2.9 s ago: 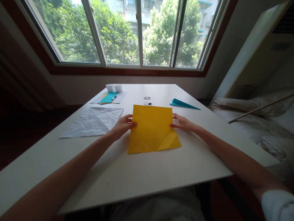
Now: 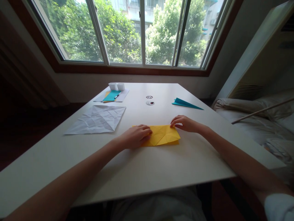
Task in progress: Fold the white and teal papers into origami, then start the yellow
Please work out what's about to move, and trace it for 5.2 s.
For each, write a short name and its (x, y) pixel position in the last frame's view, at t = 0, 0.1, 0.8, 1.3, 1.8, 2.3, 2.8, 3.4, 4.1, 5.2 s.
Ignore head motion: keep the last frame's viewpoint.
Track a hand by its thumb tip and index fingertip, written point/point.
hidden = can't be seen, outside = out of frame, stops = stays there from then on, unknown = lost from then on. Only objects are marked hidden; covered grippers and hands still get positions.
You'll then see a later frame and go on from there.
yellow square paper: (158, 135) (157, 134) (158, 136) (156, 136) (154, 136) (154, 133) (153, 132) (151, 132) (157, 125) (154, 132)
left hand: (149, 137)/(154, 135) (150, 136)/(151, 134) (158, 142)/(159, 129) (155, 143)/(153, 127) (133, 149)/(138, 126) (132, 145)/(136, 125) unknown
right hand: (175, 126)/(170, 128) (176, 122)/(172, 124) (166, 134)/(157, 129) (162, 139)/(160, 124) (172, 141)/(166, 124) (175, 140)/(165, 127) (175, 133)/(167, 126) (170, 129)/(167, 129) (174, 123)/(171, 112) (171, 128)/(170, 118)

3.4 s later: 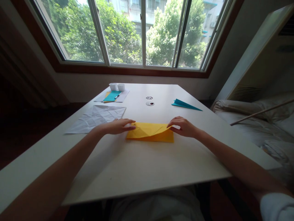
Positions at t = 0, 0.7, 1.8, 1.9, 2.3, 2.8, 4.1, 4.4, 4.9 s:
yellow square paper: (151, 132) (157, 125) (154, 132) (154, 132) (155, 131) (156, 130) (156, 139) (157, 139) (158, 140)
left hand: (135, 127)/(135, 123) (149, 140)/(152, 139) (136, 121)/(134, 124) (136, 121)/(135, 123) (140, 125)/(138, 117) (140, 125)/(140, 119) (131, 129)/(139, 133) (146, 132)/(152, 132) (156, 142)/(157, 131)
right hand: (170, 129)/(167, 129) (173, 123)/(171, 113) (171, 128)/(170, 118) (170, 128)/(171, 119) (171, 129)/(171, 122) (173, 126)/(169, 125) (176, 126)/(170, 129) (171, 131)/(169, 131) (161, 141)/(156, 131)

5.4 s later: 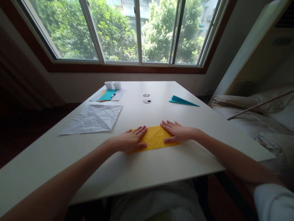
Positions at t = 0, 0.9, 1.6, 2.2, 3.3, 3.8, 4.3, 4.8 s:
yellow square paper: (154, 138) (153, 130) (150, 128) (153, 133) (152, 132) (153, 127) (153, 133) (154, 135)
left hand: (148, 145)/(148, 129) (135, 137)/(133, 121) (135, 133)/(133, 120) (130, 111)/(131, 115) (132, 131)/(134, 123) (129, 126)/(128, 126) (126, 126)/(130, 128) (150, 137)/(152, 132)
right hand: (164, 142)/(160, 124) (177, 142)/(166, 119) (173, 132)/(170, 130) (171, 124)/(173, 123) (173, 128)/(176, 125) (174, 125)/(174, 123) (177, 123)/(173, 125) (164, 131)/(164, 126)

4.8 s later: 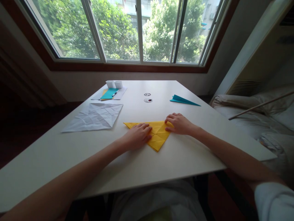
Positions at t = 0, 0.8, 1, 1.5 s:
left hand: (151, 135)/(153, 130) (155, 144)/(151, 126) (153, 142)/(144, 124) (143, 134)/(137, 122)
right hand: (165, 129)/(165, 124) (160, 144)/(157, 124) (164, 143)/(164, 121) (169, 137)/(165, 120)

